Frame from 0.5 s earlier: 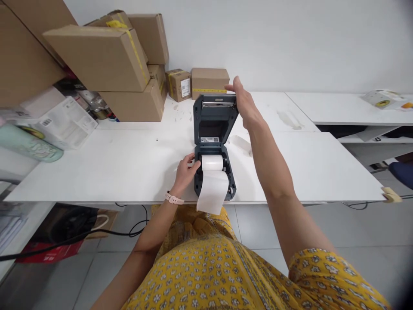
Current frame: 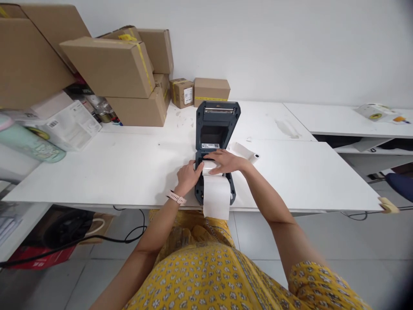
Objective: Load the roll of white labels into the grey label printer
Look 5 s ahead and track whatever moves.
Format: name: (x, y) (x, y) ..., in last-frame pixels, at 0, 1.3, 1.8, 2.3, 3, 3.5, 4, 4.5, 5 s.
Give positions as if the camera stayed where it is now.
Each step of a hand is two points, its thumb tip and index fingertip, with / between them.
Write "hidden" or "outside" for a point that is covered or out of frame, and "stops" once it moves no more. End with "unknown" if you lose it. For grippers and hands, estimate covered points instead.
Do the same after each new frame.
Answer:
large roll of white labels: (212, 167) (256, 167) (252, 169) stops
small roll of white paper: (252, 157) (252, 157) (252, 157) (288, 163) (214, 174) (210, 173) (209, 176) (210, 176) (213, 176)
left hand: (202, 163)/(196, 163) (201, 163)/(196, 165) (201, 163)/(197, 165) (202, 168)/(198, 165) (199, 173)/(202, 165) (199, 174)/(202, 163) (202, 171)/(200, 162) stops
right hand: (211, 173)/(204, 159) (252, 173)/(261, 153) (253, 158)/(254, 153) (288, 160)/(250, 147) (210, 175)/(204, 166) (212, 192)/(207, 182) (212, 195)/(204, 190) (214, 200)/(206, 196) (217, 202)/(207, 196)

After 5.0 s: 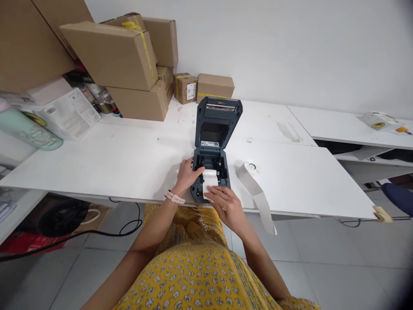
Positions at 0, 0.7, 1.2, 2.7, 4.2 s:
grey label printer: (214, 150) (214, 150) (214, 150) (212, 172) (213, 150)
left hand: (202, 167)/(197, 159) (203, 167)/(197, 158) (205, 184)/(187, 165) (203, 185)/(197, 170) (201, 206)/(201, 215)
right hand: (213, 200)/(203, 194) (213, 202)/(204, 196) (220, 194)/(214, 181) (224, 186)/(233, 173) (215, 188)/(210, 183)

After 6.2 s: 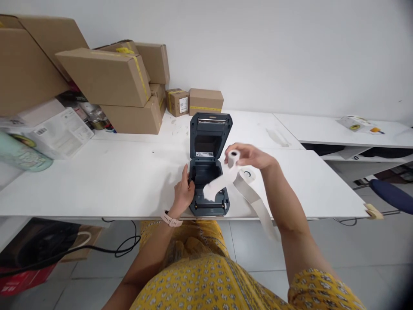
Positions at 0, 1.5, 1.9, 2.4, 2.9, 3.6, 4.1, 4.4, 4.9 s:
grey label printer: (209, 163) (209, 163) (209, 163) (209, 163) (209, 163) (209, 163) (209, 161) (210, 175) (209, 181)
large roll of white labels: (245, 178) (242, 173) (206, 174) stops
left hand: (191, 182)/(186, 165) (191, 181)/(187, 167) (191, 181)/(186, 167) (191, 181)/(186, 167) (191, 181)/(188, 168) (197, 188)/(189, 177) (204, 200)/(191, 184) (202, 206)/(188, 186) (198, 192)/(188, 179)
right hand: (236, 164)/(224, 155) (240, 182)/(231, 168) (211, 185)/(204, 172) (207, 186)/(200, 172) (202, 214)/(198, 193) (204, 221)/(199, 202) (239, 105)/(223, 107) (236, 160)/(227, 161) (226, 199)/(224, 191)

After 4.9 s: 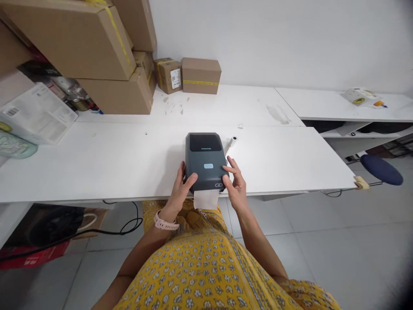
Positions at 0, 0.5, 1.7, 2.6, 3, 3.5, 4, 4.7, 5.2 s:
grey label printer: (206, 161) (206, 163) (205, 164) (205, 164) (206, 163) (206, 152) (204, 140) stops
large roll of white labels: (203, 157) (203, 157) (203, 157) (203, 157) (203, 157) (203, 157) (203, 157) (202, 156) (255, 155)
left hand: (194, 172)/(184, 159) (197, 177)/(190, 163) (214, 212)/(215, 206) (174, 184)/(179, 174) (188, 183)/(183, 165) (175, 149)/(181, 141) (190, 162)/(186, 153) stops
right hand: (222, 177)/(221, 169) (221, 175)/(225, 162) (221, 180)/(226, 164) (238, 181)/(233, 165) (228, 183)/(226, 164) (230, 132)/(230, 109) (218, 78)/(223, 67) (207, 164)/(192, 149) (249, 169)/(249, 140)

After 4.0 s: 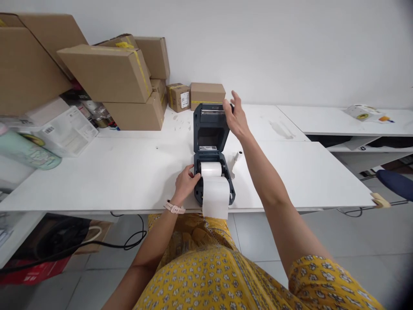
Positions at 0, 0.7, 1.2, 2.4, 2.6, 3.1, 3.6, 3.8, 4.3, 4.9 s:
large roll of white labels: (211, 170) (210, 169) (263, 170) (255, 174) stops
small roll of white paper: (238, 156) (238, 156) (238, 156) (244, 150) (245, 160) (210, 176) stops
right hand: (226, 102)/(230, 93) (215, 177)/(201, 163) (258, 183)/(256, 154) (245, 151)/(242, 150) (251, 161)/(236, 164) (207, 180)/(207, 173) (207, 179)/(204, 175) (208, 178)/(207, 179) (209, 191)/(206, 184) (212, 189)/(205, 183)

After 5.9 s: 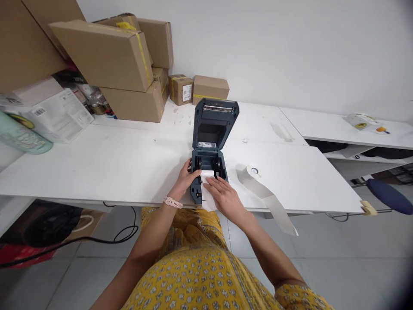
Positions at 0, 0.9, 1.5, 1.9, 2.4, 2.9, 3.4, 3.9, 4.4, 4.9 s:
grey label printer: (211, 151) (211, 151) (213, 174) (212, 172) (214, 173) (214, 173) (214, 173) (214, 161) (213, 151) (213, 151)
small roll of white paper: (207, 175) (210, 174) (210, 174) (210, 174) (210, 174) (210, 174) (210, 174) (210, 174) (209, 173) (224, 169)
left hand: (202, 170)/(196, 158) (207, 180)/(195, 166) (192, 184)/(184, 172) (204, 183)/(199, 172) (209, 211)/(210, 225) (221, 214)/(221, 226) (183, 184)/(187, 178) (197, 170)/(192, 160) (200, 172)/(195, 158) (197, 171)/(188, 150)
right hand: (213, 192)/(202, 186) (248, 120)/(242, 111) (226, 187)/(229, 175) (223, 188)/(230, 172) (226, 189)/(229, 173) (221, 190)/(221, 178) (234, 188)/(229, 174) (243, 145)/(246, 126) (206, 171)/(201, 173) (228, 176)/(214, 163)

